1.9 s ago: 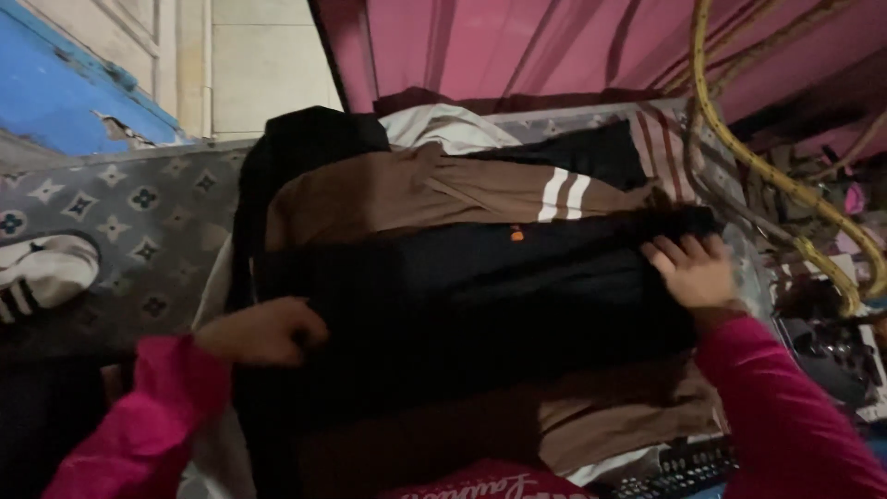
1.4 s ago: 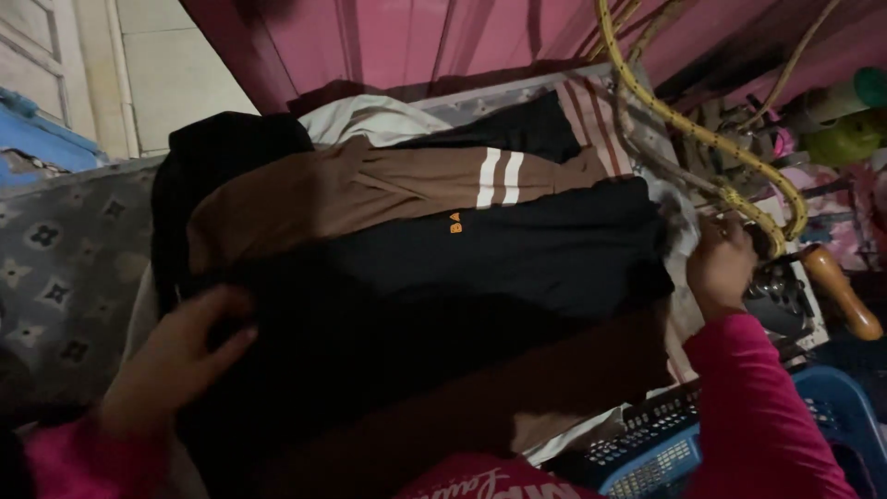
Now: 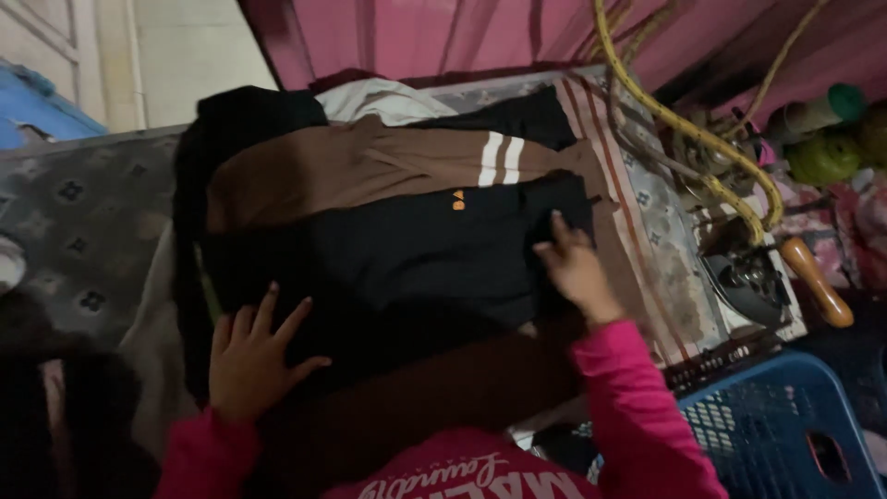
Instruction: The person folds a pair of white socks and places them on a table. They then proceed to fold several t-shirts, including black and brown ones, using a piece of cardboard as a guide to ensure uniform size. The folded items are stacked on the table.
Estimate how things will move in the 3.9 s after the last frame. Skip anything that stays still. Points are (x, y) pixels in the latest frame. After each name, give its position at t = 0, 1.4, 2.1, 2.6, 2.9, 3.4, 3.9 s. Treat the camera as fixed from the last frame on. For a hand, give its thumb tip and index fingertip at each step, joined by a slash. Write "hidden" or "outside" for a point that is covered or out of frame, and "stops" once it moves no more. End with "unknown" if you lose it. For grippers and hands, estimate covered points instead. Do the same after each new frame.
black t-shirt with orange flame print: (402, 284) (343, 279) (369, 290) (375, 291) (388, 266) outside (16, 399)
cardboard folding guide: hidden hidden (332, 209) (327, 231) (289, 235) outside outside
left hand: (325, 357)/(302, 293) (238, 239)/(215, 207) (295, 206)/(279, 201) (278, 245)/(248, 233) (277, 385)/(258, 387) outside outside
right hand: (548, 244)/(563, 210) (232, 398)/(197, 359) (432, 241)/(424, 236) (412, 242)/(421, 235) (402, 236)/(411, 223) outside outside

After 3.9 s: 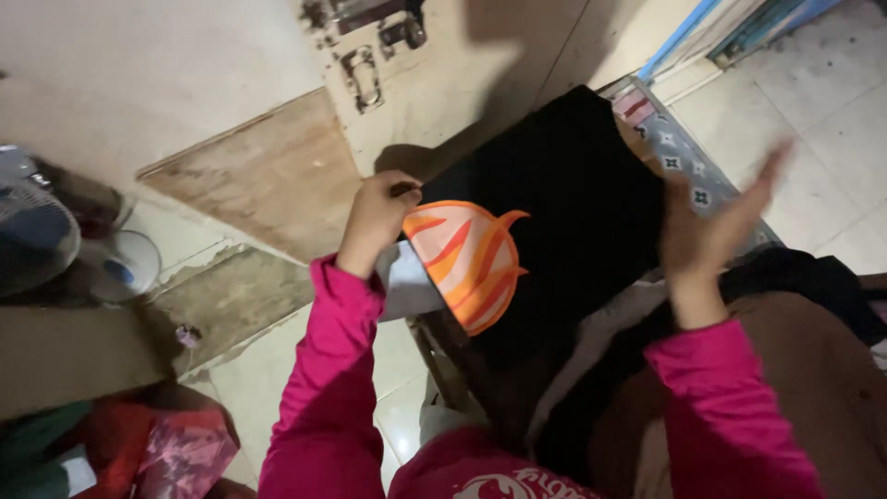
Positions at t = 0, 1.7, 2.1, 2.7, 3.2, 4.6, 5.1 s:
black t-shirt with orange flame print: (534, 208) (477, 169) stops
cardboard folding guide: (638, 146) hidden (827, 335) (638, 346) stops
brown long-sleeved shirt with white stripes and 20:02 print: (776, 388) (776, 388) (776, 388) (776, 388) (776, 388) (685, 419) (679, 402)
left hand: (415, 195)/(415, 185) (469, 327)/(471, 350) (603, 430)/(576, 403) (555, 349)/(538, 349) (572, 311)/(562, 294) (740, 240)/(725, 225) (718, 203)/(700, 195)

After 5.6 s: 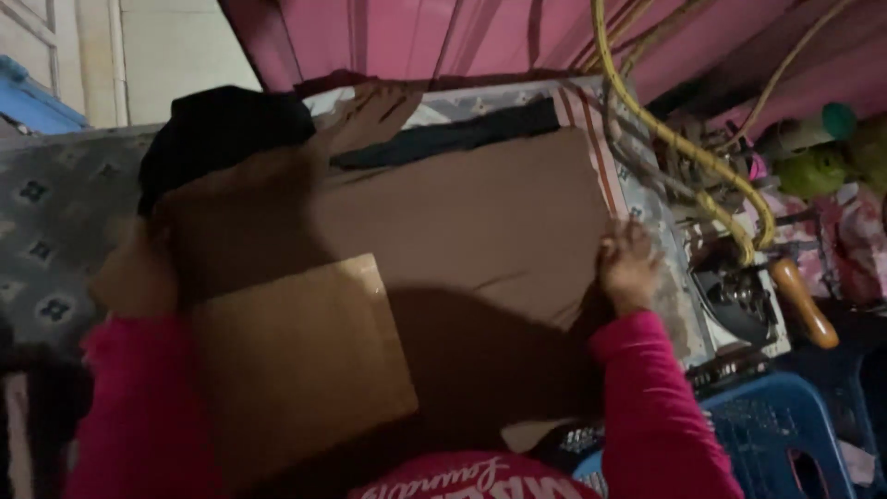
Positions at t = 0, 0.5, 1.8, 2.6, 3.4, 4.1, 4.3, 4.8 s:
cardboard folding guide: (302, 367) (302, 367) (308, 356) (255, 368) stops
brown long-sleeved shirt with white stripes and 20:02 print: (423, 277) (375, 373) (350, 417) outside (323, 440) (384, 390) (396, 381) (357, 405)
left hand: (153, 232)/(124, 224) (91, 253)/(53, 233) outside/(358, 487) outside outside (234, 434)/(190, 411) (236, 411)/(205, 416) (251, 445)/(204, 427)
right hand: (602, 243)/(612, 215) (620, 353)/(640, 319) (342, 400)/(296, 397) outside/(363, 478) (582, 408)/(557, 375) (588, 358)/(591, 339) (446, 433)/(450, 422) (534, 381)/(506, 375)

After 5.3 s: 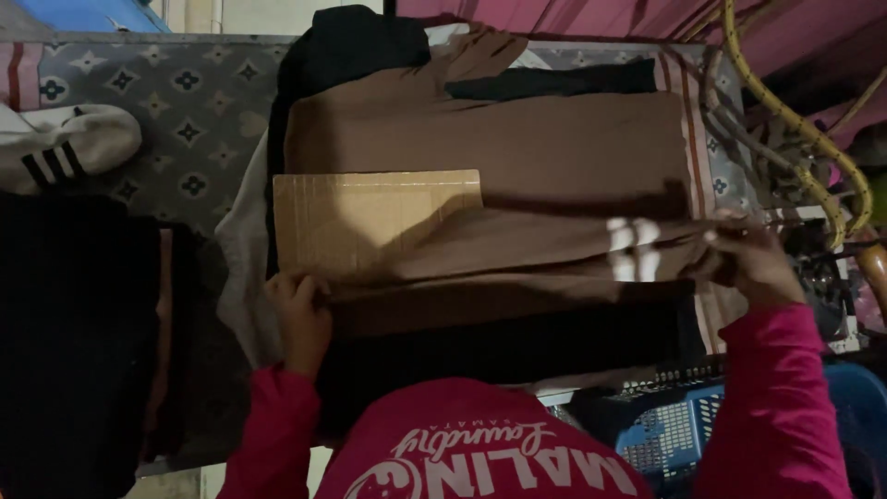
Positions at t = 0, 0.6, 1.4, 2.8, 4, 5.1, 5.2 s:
brown long-sleeved shirt with white stripes and 20:02 print: (499, 208) (507, 201) (474, 201) (489, 219) (501, 221) (491, 228) (494, 225)
left hand: (311, 304)/(321, 293) (330, 261)/(350, 258) (333, 106)/(315, 93) (361, 248)/(345, 223) (352, 223)/(343, 216) (421, 226)/(408, 191) (421, 227)/(409, 192)
right hand: (719, 231)/(723, 206) (543, 212)/(548, 155) (637, 105)/(629, 88) (510, 45)/(513, 42) (646, 159)/(629, 127) (675, 200)/(703, 198) (678, 202)/(702, 199)

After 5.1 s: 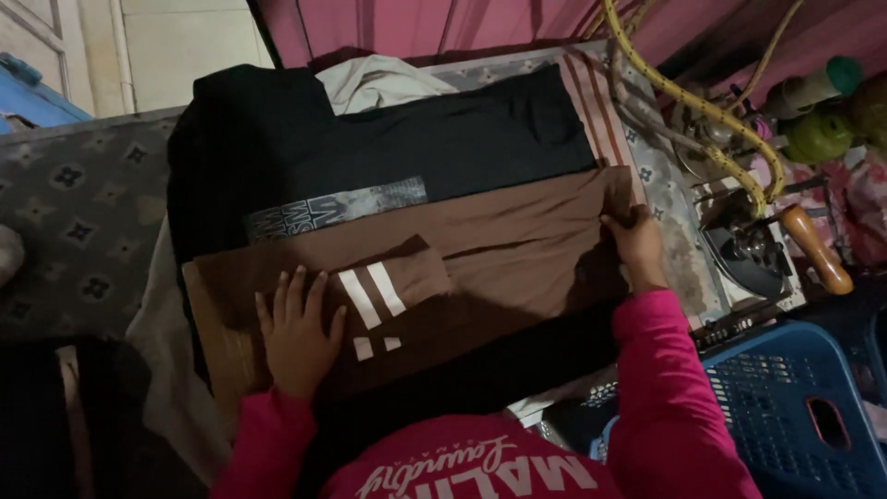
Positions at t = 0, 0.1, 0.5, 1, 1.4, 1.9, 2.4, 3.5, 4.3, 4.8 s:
cardboard folding guide: (215, 340) (215, 340) (215, 340) (215, 340) (164, 324) (161, 373) hidden hidden hidden hidden
brown long-sleeved shirt with white stripes and 20:02 print: (423, 284) (423, 283) (413, 291) (342, 295) (326, 303) (329, 301) (429, 307) (138, 361) (53, 425) outside
left hand: (341, 305)/(320, 272) (342, 305)/(321, 273) (346, 302)/(326, 271) (400, 287)/(392, 256) (229, 344)/(224, 319) (314, 395)/(273, 354) (222, 432)/(212, 408) outside outside outside
right hand: (605, 216)/(632, 209) (606, 220)/(629, 213) (537, 254)/(543, 224) (447, 299)/(455, 272) (325, 327)/(304, 283) (387, 299)/(404, 264) (440, 299)/(443, 248) (62, 308)/(45, 265) outside outside

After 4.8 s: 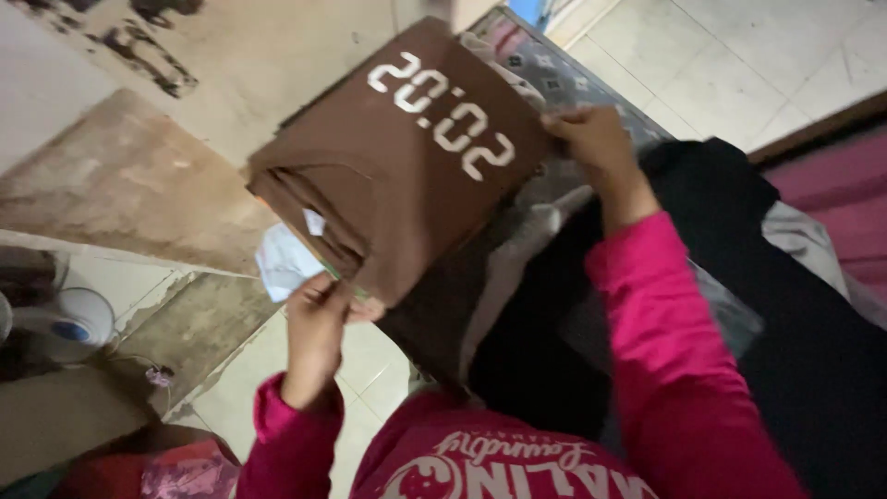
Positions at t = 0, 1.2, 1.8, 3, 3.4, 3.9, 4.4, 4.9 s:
cardboard folding guide: hidden (806, 284) (624, 293) (595, 242) stops
brown long-sleeved shirt with white stripes and 20:02 print: (395, 166) (390, 133) stops
black t-shirt with gray rectangular print: (728, 340) (728, 340) (702, 375) (859, 409) (855, 398) outside outside (869, 279)
left hand: (350, 284)/(359, 287) (488, 321)/(464, 308) (503, 369)/(493, 371) (531, 364)/(542, 367) (561, 313)/(587, 333) (636, 297)/(658, 252) (708, 163)/(696, 143) (714, 119)/(698, 123)
right hand: (548, 122)/(547, 127) (816, 360)/(843, 343) (571, 316)/(568, 284) (605, 445)/(624, 393) outside (820, 465)/(853, 451) (877, 385)/outside outside

